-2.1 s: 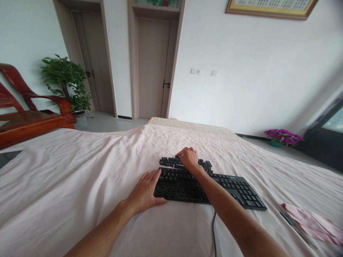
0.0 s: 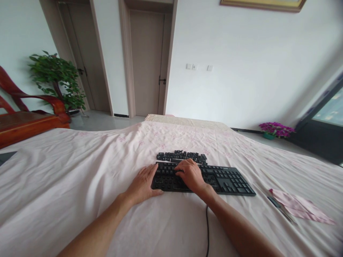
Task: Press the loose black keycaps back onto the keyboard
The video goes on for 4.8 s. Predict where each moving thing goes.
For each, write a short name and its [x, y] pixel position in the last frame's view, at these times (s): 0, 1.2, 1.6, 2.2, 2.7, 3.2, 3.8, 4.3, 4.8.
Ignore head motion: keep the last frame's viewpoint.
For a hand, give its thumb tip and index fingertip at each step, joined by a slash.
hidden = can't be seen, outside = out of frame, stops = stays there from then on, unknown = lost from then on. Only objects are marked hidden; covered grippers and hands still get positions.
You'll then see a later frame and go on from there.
black keycap: hidden hidden hidden hidden [176, 150] [175, 150] [175, 154] [179, 171] [180, 172]
right hand: [178, 172]/[175, 171] [178, 172]/[176, 177] [180, 177]/[175, 177] [184, 152]/[179, 151] [179, 149]/[176, 151] [176, 149]/[175, 150] [178, 155]/[176, 153] [182, 171]/[179, 171] [183, 173]/[179, 174]

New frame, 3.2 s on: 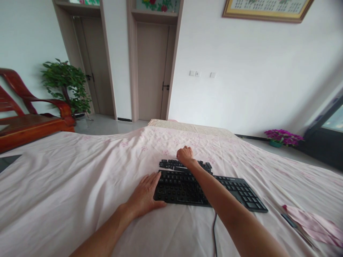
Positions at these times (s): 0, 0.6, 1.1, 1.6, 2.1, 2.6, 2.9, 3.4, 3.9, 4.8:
black keycap: [178, 157] [179, 163] [183, 181] stops
right hand: [179, 156]/[178, 157] [181, 163]/[179, 161] [186, 182]/[183, 181] [187, 184]/[183, 185] [186, 184]/[182, 186] [187, 183]/[183, 185] [189, 182]/[185, 183] [186, 183]/[183, 186] [186, 183]/[182, 186] [191, 188]/[182, 187]

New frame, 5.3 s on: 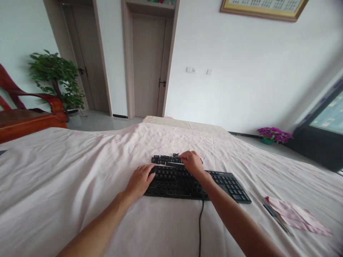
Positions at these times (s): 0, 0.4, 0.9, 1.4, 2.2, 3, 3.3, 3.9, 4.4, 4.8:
black keycap: hidden [175, 154] [174, 153] [172, 153] [178, 177] [176, 176] [177, 177] hidden hidden hidden
right hand: [183, 159]/[178, 158] [178, 152]/[175, 153] [175, 153]/[174, 153] [174, 153]/[173, 152] [180, 178]/[178, 176] [181, 179]/[178, 181] [184, 183]/[178, 181] [191, 174]/[182, 169] [182, 153]/[181, 152] [177, 154]/[177, 153]

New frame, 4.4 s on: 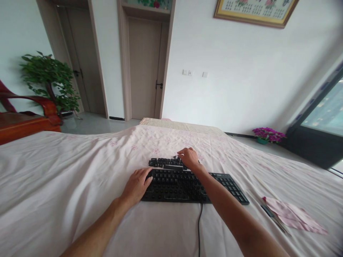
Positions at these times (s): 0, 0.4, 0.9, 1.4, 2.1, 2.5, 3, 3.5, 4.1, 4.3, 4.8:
black keycap: [175, 157] [174, 155] [168, 156] [158, 173] [176, 172] [182, 178] [181, 179] [180, 179] [180, 180] hidden hidden
left hand: [151, 177]/[153, 168] [151, 177]/[153, 168] [149, 175]/[152, 166] [155, 172]/[160, 170] [159, 178]/[163, 174] [150, 178]/[154, 172] stops
right hand: [180, 155]/[179, 154] [175, 156]/[174, 155] [170, 155]/[168, 150] [162, 174]/[159, 164] [178, 173]/[175, 170] [185, 179]/[182, 176] [182, 182]/[180, 179] [182, 182]/[181, 184] [184, 187]/[182, 188] [187, 183]/[181, 182] [188, 160]/[185, 158]

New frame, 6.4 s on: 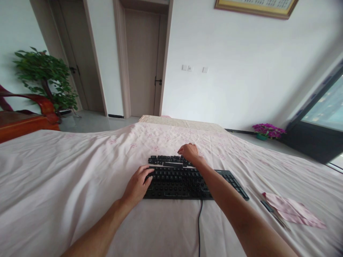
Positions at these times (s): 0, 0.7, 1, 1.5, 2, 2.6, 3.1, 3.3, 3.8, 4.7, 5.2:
black keycap: [178, 153] [185, 177] [184, 177] [184, 177] [183, 177] hidden hidden hidden hidden hidden hidden
black keycap: hidden hidden hidden hidden hidden hidden [182, 155] [182, 155] [182, 155] [190, 173] [189, 177]
right hand: [180, 153]/[180, 153] [187, 179]/[185, 178] [186, 180]/[184, 179] [186, 180]/[185, 181] [189, 186]/[182, 180] [190, 156]/[184, 155] [185, 155]/[184, 156] [184, 154]/[184, 155] [183, 154]/[184, 154] [191, 174]/[189, 173] [190, 180]/[188, 179]

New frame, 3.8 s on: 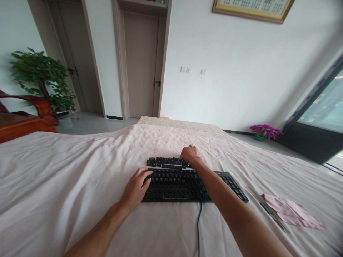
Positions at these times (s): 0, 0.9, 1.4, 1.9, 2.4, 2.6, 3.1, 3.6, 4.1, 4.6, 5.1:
black keycap: [181, 156] [188, 175] [188, 179] [186, 179] [187, 179] hidden hidden hidden hidden hidden hidden
black keycap: hidden hidden hidden hidden hidden hidden hidden hidden [180, 157] [179, 156] [175, 153]
right hand: [182, 156]/[183, 156] [190, 175]/[188, 175] [189, 182]/[187, 181] [188, 183]/[187, 182] [191, 188]/[186, 184] [198, 180]/[189, 178] [193, 160]/[189, 159] [187, 155]/[187, 157] [181, 154]/[180, 154] [181, 156]/[180, 154] [176, 153]/[174, 152]

